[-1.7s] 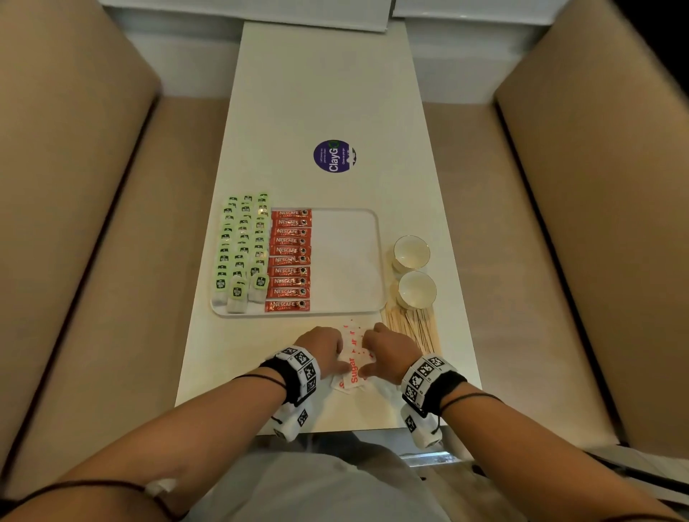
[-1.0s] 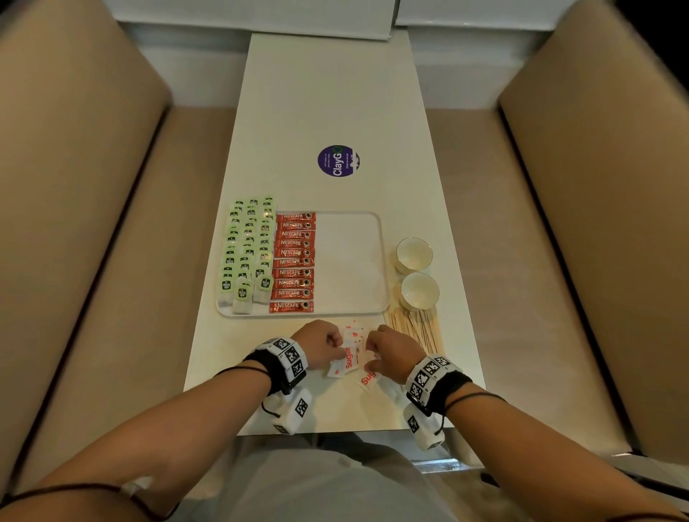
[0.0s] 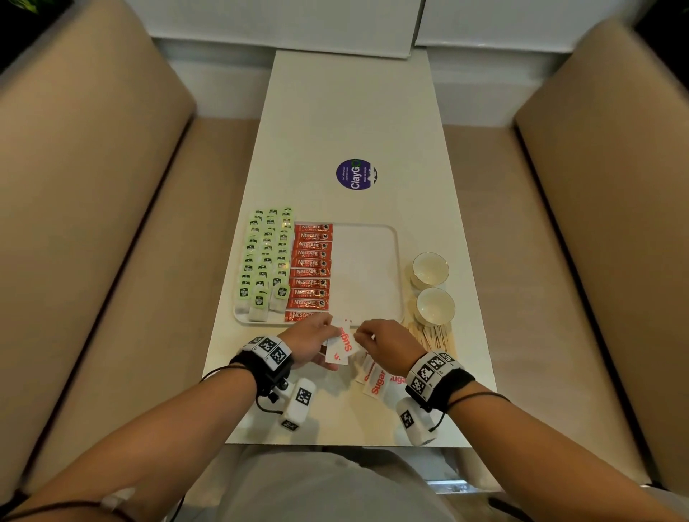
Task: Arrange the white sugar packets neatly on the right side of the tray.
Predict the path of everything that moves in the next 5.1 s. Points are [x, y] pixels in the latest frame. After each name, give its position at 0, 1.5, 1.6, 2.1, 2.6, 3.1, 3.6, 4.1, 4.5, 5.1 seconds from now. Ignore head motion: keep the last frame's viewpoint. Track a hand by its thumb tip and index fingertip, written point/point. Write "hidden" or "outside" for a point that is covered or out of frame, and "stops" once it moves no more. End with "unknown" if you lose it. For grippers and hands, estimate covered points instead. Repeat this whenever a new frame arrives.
white sugar packet: [346, 339] [343, 245] [345, 240] [342, 235] [342, 234] [341, 232] stops
white sugar packet: [338, 350] [311, 265] [309, 258] [307, 248] [312, 249] [317, 248] [315, 251] [317, 250] [323, 249] [334, 239]
white sugar packet: hidden hidden hidden hidden hidden [302, 243] [300, 246] [302, 246] [308, 246] [317, 233]
left hand: [340, 330]/[343, 330] [319, 253]/[321, 260] [317, 246]/[320, 253] [310, 238]/[317, 244] [313, 247]/[318, 242] [316, 244]/[318, 243] [313, 247]/[316, 247] [314, 251]/[316, 246] [319, 249]/[320, 245] [327, 235]/[327, 234]
right hand: [356, 333]/[359, 343] [351, 247]/[351, 258] [353, 241]/[353, 253] [349, 236]/[353, 250] [348, 235]/[352, 250] [347, 244]/[352, 240] [345, 241]/[351, 239] [342, 240]/[347, 242] [330, 247]/[330, 256] [336, 234]/[338, 245]

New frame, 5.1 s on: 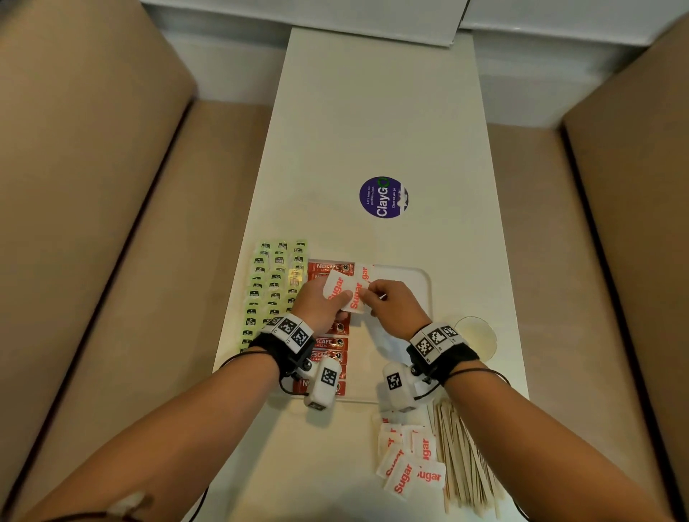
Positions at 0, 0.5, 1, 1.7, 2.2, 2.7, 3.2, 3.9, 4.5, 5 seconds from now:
white sugar packet: [357, 295] [387, 279] stops
white sugar packet: [337, 286] [330, 287] [327, 290] [334, 299] [342, 302] [363, 300] stops
left hand: [349, 290]/[349, 287] [342, 293]/[341, 295] [337, 295]/[339, 299] [335, 298]/[341, 295] [342, 305]/[346, 301] [341, 307]/[343, 300] [351, 304]/[352, 282] [356, 306]/[359, 279] [356, 323]/[359, 307] [383, 430]/[384, 408]
right hand: [361, 289]/[362, 303] [395, 279]/[395, 284] [391, 279]/[394, 284] [387, 278]/[399, 284] [352, 303]/[355, 316] [372, 298]/[376, 314] [371, 296]/[378, 308] [384, 291]/[393, 288] [385, 324]/[390, 312] [420, 448]/[412, 416]

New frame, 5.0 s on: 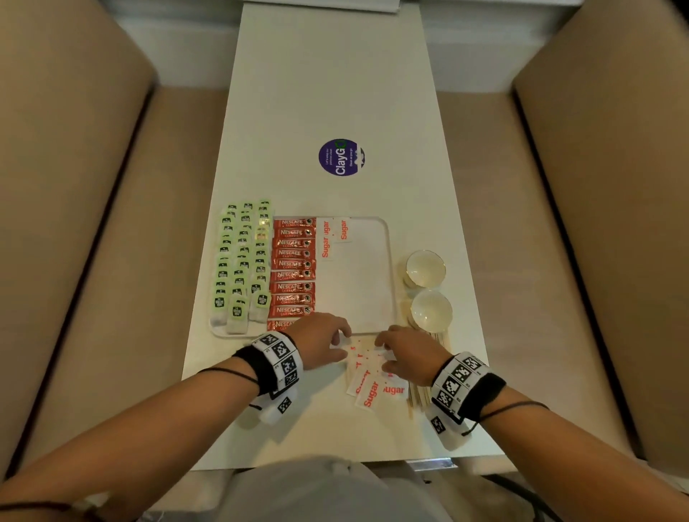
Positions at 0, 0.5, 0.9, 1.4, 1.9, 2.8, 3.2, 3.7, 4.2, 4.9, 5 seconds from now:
white sugar packet: hidden hidden hidden hidden hidden [331, 312] [325, 299] [324, 274] [347, 250] stops
white sugar packet: hidden hidden hidden [344, 361] [343, 341] [312, 308] [301, 298] [301, 275] [319, 258] [331, 269] [331, 269]
left hand: [348, 351]/[349, 335] [358, 372]/[357, 346] [356, 363]/[350, 362] [346, 349]/[340, 353] [341, 324]/[340, 330] [329, 317]/[333, 311] [320, 305]/[321, 303] [322, 279]/[323, 275] [327, 265]/[320, 243] [338, 277]/[335, 254] [338, 277]/[335, 255]
right hand: [382, 364]/[376, 341] [384, 382]/[379, 350] [382, 374]/[379, 348] [392, 353]/[390, 355] [357, 327]/[358, 326] [326, 296]/[330, 285] [327, 284]/[330, 279] [330, 275]/[332, 285] [354, 249]/[354, 259] stops

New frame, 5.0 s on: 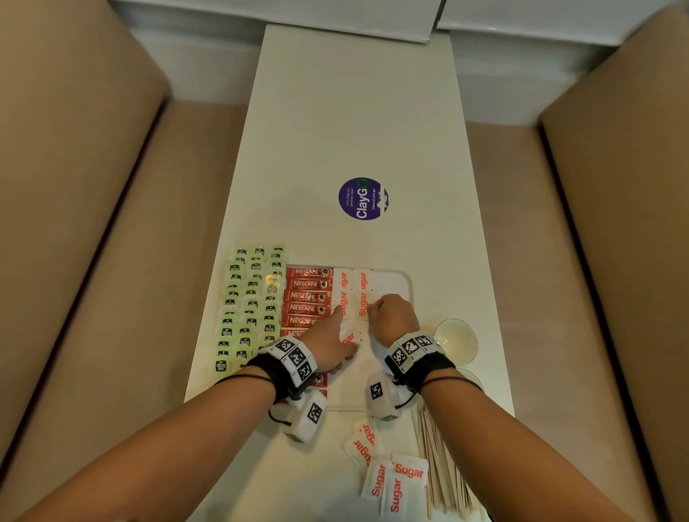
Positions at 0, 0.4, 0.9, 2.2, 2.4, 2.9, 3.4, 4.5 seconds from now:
white sugar packet: hidden hidden [325, 324] [317, 348] [317, 349] [318, 346] [328, 349] [364, 327]
left hand: [357, 344]/[353, 314] [353, 341]/[349, 303] [336, 332]/[348, 321] [319, 348]/[326, 346] [317, 349]/[328, 345] [319, 345]/[328, 348] [329, 347]/[334, 343] [326, 376]/[327, 378]
right hand: [371, 304]/[373, 315] [372, 302]/[376, 314] [350, 319]/[348, 335] [353, 324]/[354, 335] [353, 323]/[354, 334] [348, 323]/[355, 336] [338, 336]/[342, 353] [369, 326]/[376, 339]

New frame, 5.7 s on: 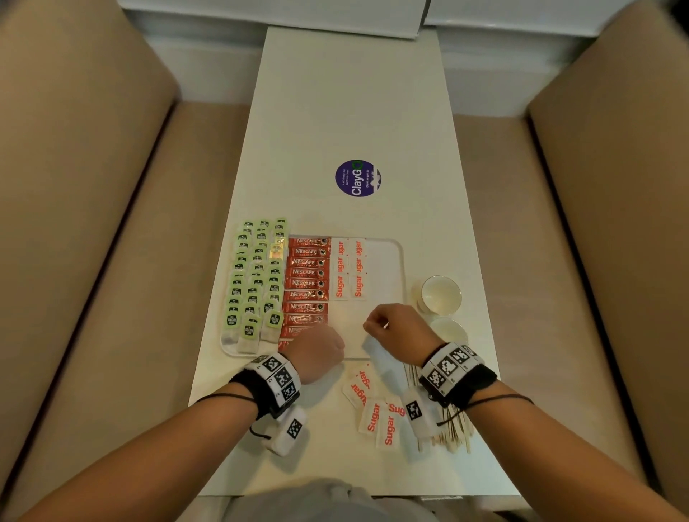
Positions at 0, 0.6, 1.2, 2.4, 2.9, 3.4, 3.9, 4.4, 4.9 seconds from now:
white sugar packet: hidden hidden hidden [342, 351] [336, 318] [327, 304] [340, 313] [326, 312] [329, 316]
white sugar packet: hidden hidden hidden [323, 354] [311, 315] [306, 312] [310, 319] [304, 302] [305, 297]
white sugar packet: [389, 430] [389, 430] [379, 427] [373, 419] stops
white sugar packet: [372, 418] [372, 418] [360, 413] [348, 416] stops
white sugar packet: [357, 392] [360, 394] [369, 387] [369, 380] stops
left hand: [342, 351]/[341, 349] [358, 396]/[349, 377] [351, 393]/[351, 395] [331, 325]/[343, 330] [325, 318]/[331, 309] [324, 312]/[328, 306] [321, 326]/[323, 330] [320, 309]/[322, 311] [320, 302]/[314, 313]
right hand: [367, 322]/[370, 329] [394, 409]/[394, 388] [378, 409]/[380, 386] [349, 341]/[341, 307] [338, 308]/[341, 301] [339, 301]/[339, 310] [349, 312]/[350, 324] [339, 311]/[342, 322] [341, 314]/[344, 326]

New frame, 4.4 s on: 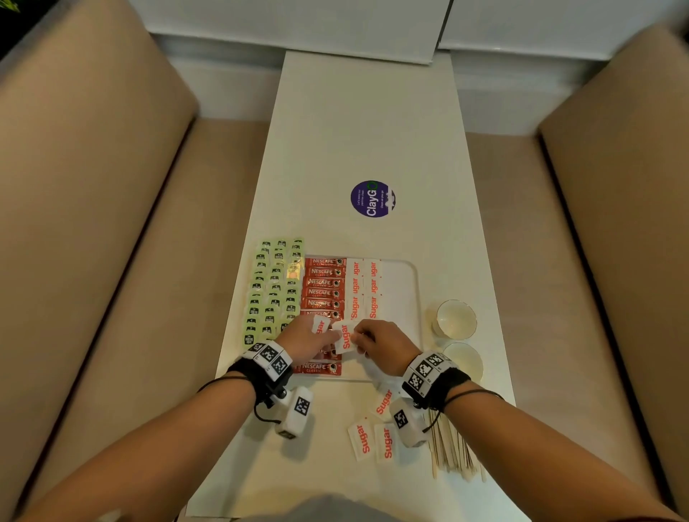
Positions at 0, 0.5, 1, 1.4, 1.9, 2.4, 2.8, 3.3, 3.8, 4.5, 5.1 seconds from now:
white sugar packet: [344, 337] [348, 342] [349, 344] [360, 333] [355, 328] [356, 327] [356, 322] [356, 322] [356, 322] [356, 322] hidden
white sugar packet: [321, 325] [322, 320] [323, 319] [312, 321] [310, 333] [319, 339] [332, 337] [354, 337] [374, 328] [373, 326] hidden
left hand: [337, 332]/[338, 333] [337, 325]/[331, 336] [338, 327]/[330, 335] [319, 330]/[319, 334] [311, 326]/[321, 328] [326, 333]/[318, 339] [325, 334]/[328, 335] [341, 332]/[340, 334] [354, 332]/[355, 314] [340, 319]/[340, 308] [315, 312]/[324, 307]
right hand: [355, 333]/[358, 345] [357, 338]/[360, 349] [357, 342]/[359, 354] [367, 334]/[368, 349] [362, 330]/[365, 344] [362, 328]/[367, 341] [351, 328]/[354, 341] [362, 334]/[364, 344] [381, 324]/[381, 339] [374, 316]/[375, 317] [342, 314]/[335, 306]

